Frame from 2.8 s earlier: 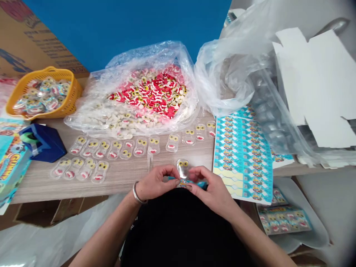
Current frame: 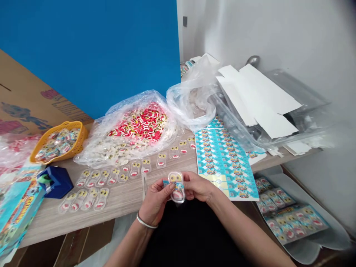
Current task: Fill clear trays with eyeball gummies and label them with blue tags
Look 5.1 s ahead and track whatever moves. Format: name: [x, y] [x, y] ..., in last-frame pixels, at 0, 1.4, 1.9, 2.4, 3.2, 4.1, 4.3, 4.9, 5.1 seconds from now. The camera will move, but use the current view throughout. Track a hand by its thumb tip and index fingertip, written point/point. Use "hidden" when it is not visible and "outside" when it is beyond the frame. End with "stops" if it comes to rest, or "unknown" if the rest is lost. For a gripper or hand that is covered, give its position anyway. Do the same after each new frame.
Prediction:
clear gummy tray: [176, 187] [166, 181] hidden hidden hidden hidden hidden hidden hidden
blue label tag: [176, 185] [166, 181] hidden hidden hidden hidden hidden hidden hidden
clear gummy tray: [101, 199] [101, 199] [101, 199] [101, 199] [137, 196] [180, 174] [181, 173] [179, 173] [182, 174]
clear gummy tray: [90, 200] [90, 200] [90, 200] [90, 200] [119, 202] [164, 186] [163, 185] [162, 181] [165, 178]
clear gummy tray: [78, 200] [78, 200] [78, 200] [78, 200] [112, 203] [155, 184] [155, 183] [146, 184] [147, 184]
clear gummy tray: [67, 202] [67, 202] hidden hidden hidden [137, 189] [138, 188] [131, 186] [134, 187]
left hand: [175, 185]/[175, 184] [162, 183]/[168, 182] [40, 135]/[41, 134] [67, 207]/[71, 200] [119, 203]/[111, 192] [156, 193]/[154, 179] [153, 194]/[152, 181] [148, 191]/[142, 178] [165, 193]/[165, 179]
right hand: [177, 185]/[177, 185] [165, 181]/[167, 180] unknown

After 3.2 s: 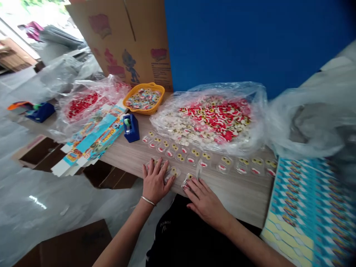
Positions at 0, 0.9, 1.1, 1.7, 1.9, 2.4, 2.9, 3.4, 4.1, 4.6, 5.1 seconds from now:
clear gummy tray: [189, 181] [248, 193] [249, 193] [248, 192] [256, 197] [256, 197] [256, 197] [256, 197] [256, 197] [250, 196] [257, 201]
clear gummy tray: [173, 175] [224, 192] [222, 190] [224, 186] stops
clear gummy tray: [166, 171] [212, 182] [209, 181] [204, 177] stops
sheet of blue labels: [309, 215] [309, 215] [309, 215] [309, 215] [309, 215] [317, 224] [321, 228] [316, 227] [335, 229] stops
blue label tag: hidden hidden hidden hidden hidden hidden hidden [313, 223] [340, 239] [238, 168] [262, 209]
left hand: [173, 177]/[169, 162] [212, 192]/[215, 177] [207, 191]/[210, 178] [205, 186]/[207, 171] [233, 205]/[240, 191] [303, 225]/[283, 214] [308, 232]/[299, 226] [285, 220]/[286, 215] [330, 223]/[334, 236] [240, 172]/[229, 171] [255, 202]/[248, 206]
right hand: [188, 205]/[184, 189] [226, 208]/[222, 198] [225, 204]/[221, 196] [227, 203]/[226, 194] [260, 230]/[263, 211] [304, 265]/[302, 249] [308, 228]/[301, 224] [324, 226]/[314, 227] [338, 254]/[343, 248] [244, 206]/[253, 187] [299, 219]/[288, 204]

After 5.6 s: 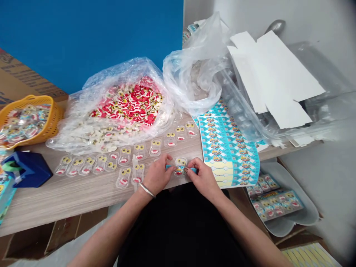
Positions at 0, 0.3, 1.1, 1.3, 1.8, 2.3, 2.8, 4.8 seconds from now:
clear gummy tray: [180, 167] [180, 166] [177, 182] [176, 182] [172, 190] [167, 175] [180, 175] hidden
blue label tag: [180, 171] [180, 168] [176, 181] [175, 183] [169, 190] [166, 174] [178, 174] hidden
left hand: [175, 168]/[174, 161] [175, 164]/[176, 163] [171, 182]/[167, 180] [168, 191]/[160, 195] [172, 189]/[172, 193] [166, 178]/[167, 177] [180, 177]/[182, 179] [41, 120]/[52, 118]
right hand: [188, 169]/[189, 170] [187, 166]/[187, 161] [183, 178]/[176, 171] [183, 177]/[177, 171] [178, 185]/[174, 179] [180, 171]/[183, 175] [179, 174]/[179, 174] [175, 164]/[174, 164]

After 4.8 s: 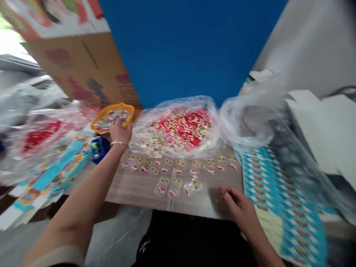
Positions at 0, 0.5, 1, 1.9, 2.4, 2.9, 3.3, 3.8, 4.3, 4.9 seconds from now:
clear gummy tray: [192, 188] [194, 189] [212, 191] [215, 192] stops
sheet of blue labels: [281, 208] [281, 208] [281, 208] [281, 208] [289, 212] [284, 211] [285, 212] [284, 208] stops
blue label tag: hidden hidden hidden hidden hidden hidden [276, 202] [289, 207] [206, 169] [212, 191]
left hand: [139, 123]/[142, 123] [190, 191]/[194, 185] [210, 194]/[210, 191] [265, 207]/[253, 198] [266, 212]/[256, 205] [267, 212]/[261, 207] [262, 213]/[273, 216] [272, 202]/[277, 209] [206, 174]/[200, 176] [207, 190]/[204, 196]
right hand: [222, 193]/[218, 192] [199, 194]/[195, 191] [220, 199]/[214, 195] [282, 252]/[277, 233] [271, 215]/[268, 206] [268, 204]/[264, 206] [277, 202]/[271, 206] [296, 227]/[294, 220] [238, 202]/[234, 192] [229, 199]/[226, 187]

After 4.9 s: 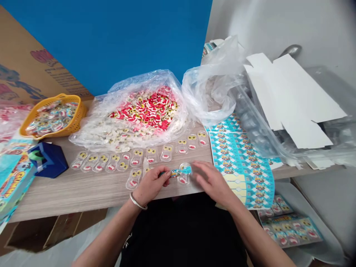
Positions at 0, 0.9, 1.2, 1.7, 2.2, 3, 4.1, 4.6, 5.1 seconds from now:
clear gummy tray: [184, 174] [184, 173] [185, 175] [179, 188] [166, 199] [196, 191] [197, 186] [169, 177] hidden
blue label tag: [178, 172] [184, 171] [184, 172] [177, 186] [164, 197] [193, 187] [197, 184] [169, 176] hidden
left hand: [173, 172]/[172, 179] [179, 169]/[177, 169] [180, 172]/[177, 172] [170, 202]/[165, 208] [166, 197]/[166, 197] [195, 188]/[194, 187] [193, 180]/[194, 182] [171, 176]/[170, 174] [32, 105]/[29, 102]
right hand: [194, 175]/[192, 164] [191, 171]/[189, 163] [190, 172]/[187, 166] [184, 184]/[181, 178] [175, 193]/[174, 182] [200, 190]/[195, 187] [201, 181]/[199, 180] [172, 177]/[173, 175] [176, 174]/[177, 172]

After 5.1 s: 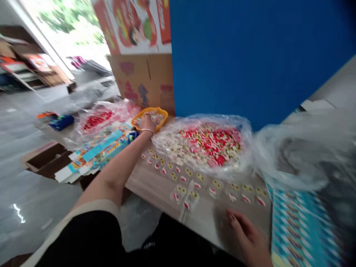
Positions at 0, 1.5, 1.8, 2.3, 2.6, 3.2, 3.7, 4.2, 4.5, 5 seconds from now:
sheet of blue labels: [303, 234] outside outside outside outside outside outside outside stops
blue label tag: hidden hidden hidden hidden hidden hidden [310, 260] outside [272, 226] [244, 218]
left hand: [159, 115]/[157, 112] [291, 260]/[283, 243] outside/[288, 254] outside/[292, 262] [301, 266]/[296, 262] [301, 265]/[296, 261] [290, 264]/[304, 266] [315, 262]/outside [272, 229]/[264, 229] [243, 215]/[242, 210]
right hand: [230, 221]/[227, 217] outside outside outside/[300, 263] [304, 264]/[293, 259] outside/[296, 258] [312, 261]/[304, 265] outside outside/[282, 256] [251, 220]/[254, 224]

